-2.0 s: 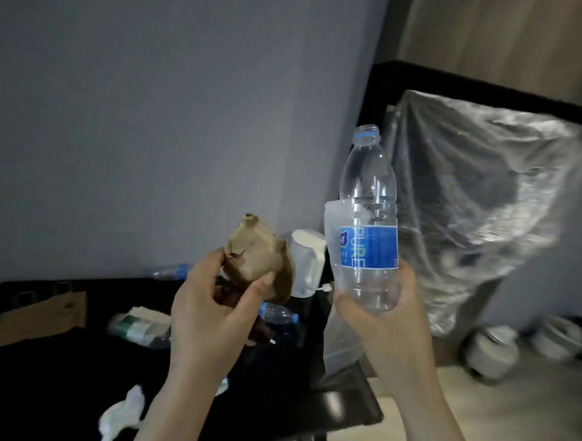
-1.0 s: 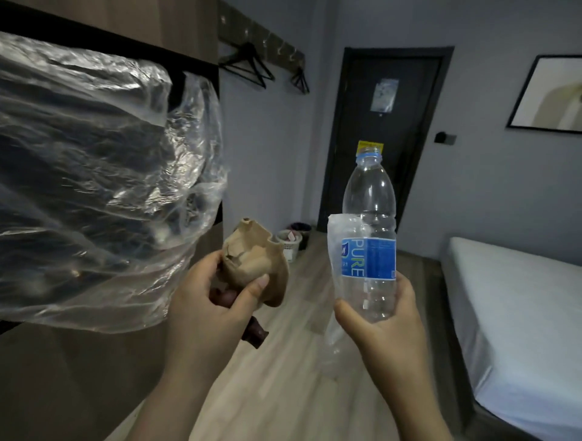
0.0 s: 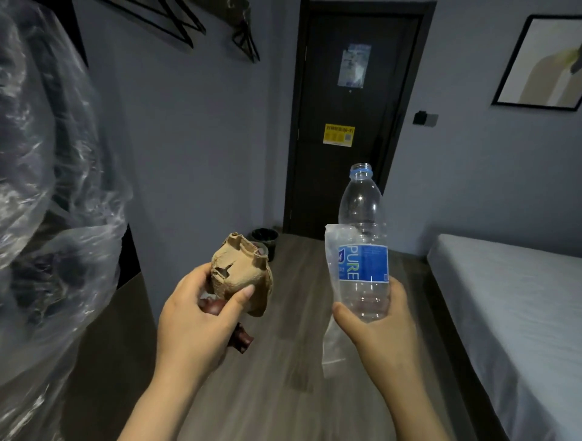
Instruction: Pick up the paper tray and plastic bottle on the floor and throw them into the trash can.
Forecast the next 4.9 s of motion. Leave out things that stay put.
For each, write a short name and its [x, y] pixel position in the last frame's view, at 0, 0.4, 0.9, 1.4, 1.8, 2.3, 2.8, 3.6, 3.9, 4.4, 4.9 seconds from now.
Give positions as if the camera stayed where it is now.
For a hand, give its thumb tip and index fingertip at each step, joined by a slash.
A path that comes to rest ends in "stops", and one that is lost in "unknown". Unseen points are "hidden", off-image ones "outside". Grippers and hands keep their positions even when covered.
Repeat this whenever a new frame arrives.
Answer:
brown paper tray with dark red wrapper: [241, 272] [282, 195] [265, 157] [277, 156] [283, 154] [269, 159] [260, 174] [249, 215] [246, 230] [245, 240] [247, 243]
clear plastic bottle with blue label: [363, 247] [346, 172] [300, 139] [303, 142] [308, 140] [290, 142] [277, 153] [256, 192] [253, 210] [250, 220] [254, 216]
translucent white plastic bag: [334, 291] [330, 227] [302, 186] [300, 181] [303, 177] [288, 177] [276, 187] [261, 225] [257, 242] [256, 251] [253, 249]
left hand: [251, 287]/[235, 267] [283, 214]/[273, 202] [268, 171]/[262, 164] [278, 166]/[273, 162] [283, 163]/[278, 158] [270, 165]/[265, 163] [262, 177]/[257, 177] [252, 213]/[249, 212] [249, 227]/[245, 226] [248, 237]/[244, 238] [249, 240]/[246, 242]
right hand: [336, 306]/[366, 271] [334, 223]/[350, 202] [300, 178]/[310, 164] [299, 171]/[307, 163] [305, 165]/[311, 159] [290, 166]/[293, 161] [278, 174]/[280, 171] [259, 210]/[261, 208] [256, 228]/[258, 225] [253, 236]/[256, 235] [259, 233]/[261, 230]

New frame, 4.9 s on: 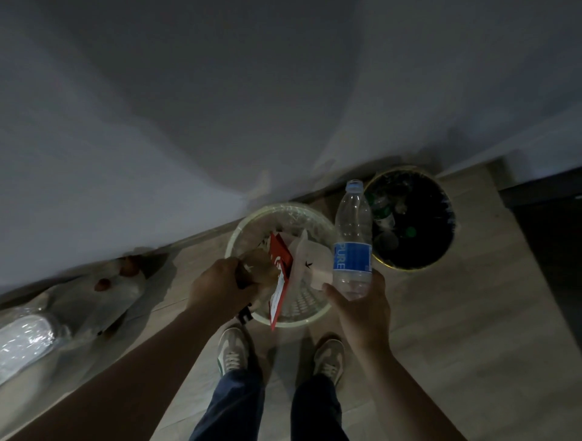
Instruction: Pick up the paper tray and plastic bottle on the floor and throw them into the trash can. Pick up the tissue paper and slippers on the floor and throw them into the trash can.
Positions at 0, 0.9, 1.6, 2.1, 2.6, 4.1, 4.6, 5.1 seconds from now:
brown paper tray with dark red wrapper: [257, 272] [269, 265] hidden hidden [289, 279] hidden hidden hidden
clear plastic bottle with blue label: [352, 243] [387, 251] [441, 243] [434, 224] [434, 224] hidden hidden hidden
left hand: [258, 282]/[246, 274] [277, 271]/[272, 250] [317, 266]/[311, 255] [318, 259]/[315, 247] [379, 208]/[346, 179] unknown
right hand: [324, 286]/[357, 266] [347, 293]/[380, 272] [419, 262]/[448, 263] [411, 259]/[433, 238] [499, 239]/[505, 201] unknown

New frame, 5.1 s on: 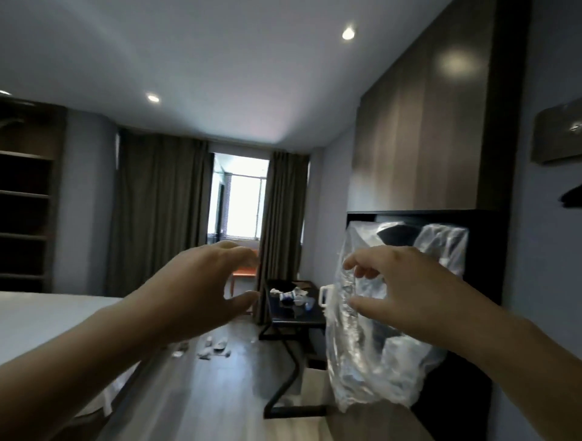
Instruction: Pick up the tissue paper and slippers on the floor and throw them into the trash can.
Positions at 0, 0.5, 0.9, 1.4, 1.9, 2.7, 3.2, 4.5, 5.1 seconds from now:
left hand: [263, 297]/[272, 259] [148, 292]/[156, 265] [166, 263]/[171, 245] [155, 253]/[160, 242] [178, 255]/[182, 248] [216, 257]/[218, 254] [226, 258]/[228, 256] [236, 264]/[236, 263] [236, 274]/[235, 275]
right hand: [341, 297]/[334, 267] [207, 278]/[206, 256] [202, 262]/[202, 247] [181, 255]/[184, 246] [197, 256]/[199, 248] [233, 259]/[234, 255] [240, 260]/[241, 257] [246, 266]/[247, 266] [248, 277]/[248, 278]

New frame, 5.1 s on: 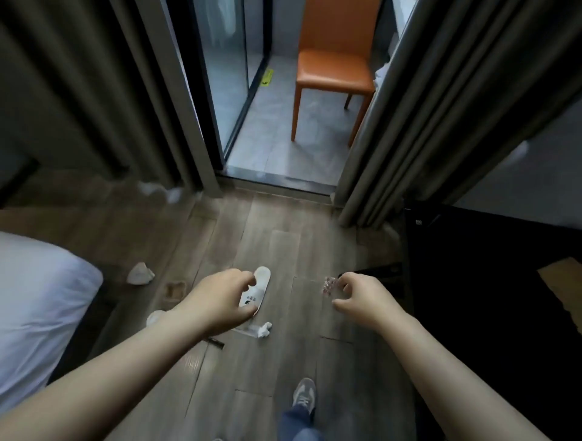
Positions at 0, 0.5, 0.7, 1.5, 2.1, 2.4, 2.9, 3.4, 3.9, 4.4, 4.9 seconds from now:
clear and red snack wrapper: [328, 286] [328, 286] [328, 286] [326, 286] [281, 314] [272, 319] [262, 319] [260, 325] [251, 332] [247, 333] [245, 334]
bunch of white tissues and packets: [217, 317] [217, 317] [217, 317] [217, 317] [217, 317] [217, 317] [222, 317] [223, 322] [223, 320] [219, 322] [209, 326]
left hand: [259, 297]/[258, 282] [267, 293]/[262, 287] [272, 295]/[267, 289] [274, 300]/[273, 290] [253, 308]/[249, 298] [251, 317]/[248, 308] [222, 344]/[221, 310] [221, 343]/[222, 314] [232, 330]/[217, 315] [225, 328]/[220, 325] [218, 334]/[203, 324]
right hand: [332, 300]/[336, 284] [322, 294]/[327, 286] [316, 303]/[321, 296] [319, 296]/[325, 284] [282, 323]/[278, 310] [276, 325]/[275, 306] [257, 337]/[260, 316] [259, 339]/[258, 319] [256, 338]/[252, 323] [251, 345]/[249, 329] [249, 345]/[246, 334]

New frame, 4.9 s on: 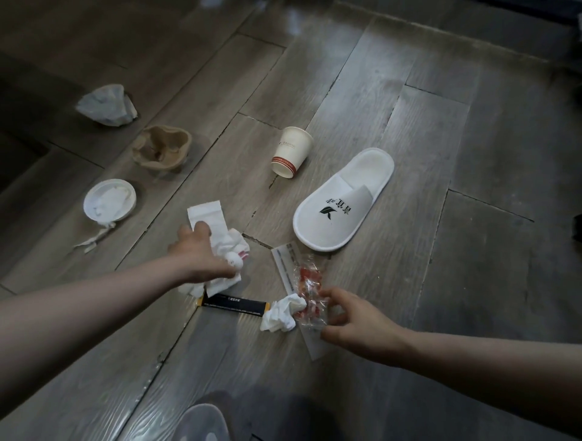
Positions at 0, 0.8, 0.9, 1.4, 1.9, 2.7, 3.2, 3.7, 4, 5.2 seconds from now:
clear and red snack wrapper: [310, 292] [310, 292] [310, 292] [310, 292] [291, 305] [293, 303] [297, 298] [307, 306] [308, 305] [280, 259]
bunch of white tissues and packets: [225, 250] [239, 279] [243, 284] [228, 276] [251, 287] [276, 283] [277, 282] [293, 298] [302, 299] [258, 276]
left hand: [239, 270]/[208, 238] [232, 297]/[241, 266] [235, 312]/[244, 280] [244, 276]/[228, 277] [284, 289]/[236, 251] [298, 316]/[270, 255] [302, 317]/[271, 257] [319, 325]/[287, 270] [312, 326]/[287, 277] [264, 285]/[255, 260]
right hand: [319, 328]/[312, 293] [320, 332]/[315, 292] [320, 334]/[315, 292] [322, 329]/[319, 287] [337, 316]/[327, 285] [348, 325]/[338, 295] [350, 327]/[340, 296] [354, 326]/[344, 295] [362, 327]/[354, 295] [353, 246]/[324, 181]

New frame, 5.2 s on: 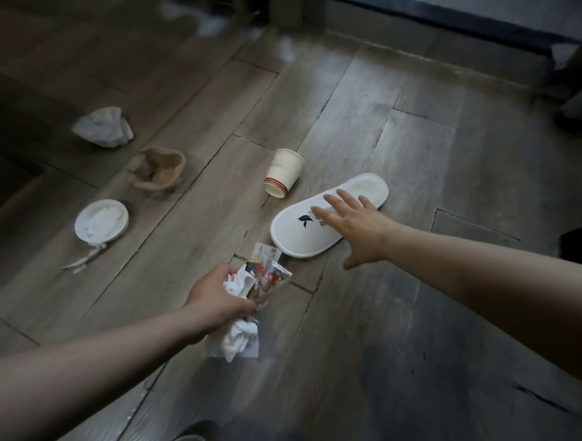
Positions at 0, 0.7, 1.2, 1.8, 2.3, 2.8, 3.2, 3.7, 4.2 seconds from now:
clear and red snack wrapper: [270, 281] [260, 265] [294, 248] [359, 239] [432, 189] hidden hidden hidden hidden
bunch of white tissues and packets: [242, 305] [237, 297] [270, 283] [345, 263] [421, 240] hidden hidden hidden hidden
white slipper with black logo: [327, 216] [340, 222] [404, 253] [454, 270] [572, 293] hidden hidden hidden hidden
left hand: [254, 308]/[245, 282] [251, 300]/[240, 277] [288, 287]/[276, 264] [358, 261]/[352, 247] [441, 224]/[414, 212] unknown
right hand: [343, 266]/[314, 202] [337, 250]/[321, 199] [380, 263]/[381, 227] [424, 254]/[436, 241] [533, 253]/[553, 259] unknown

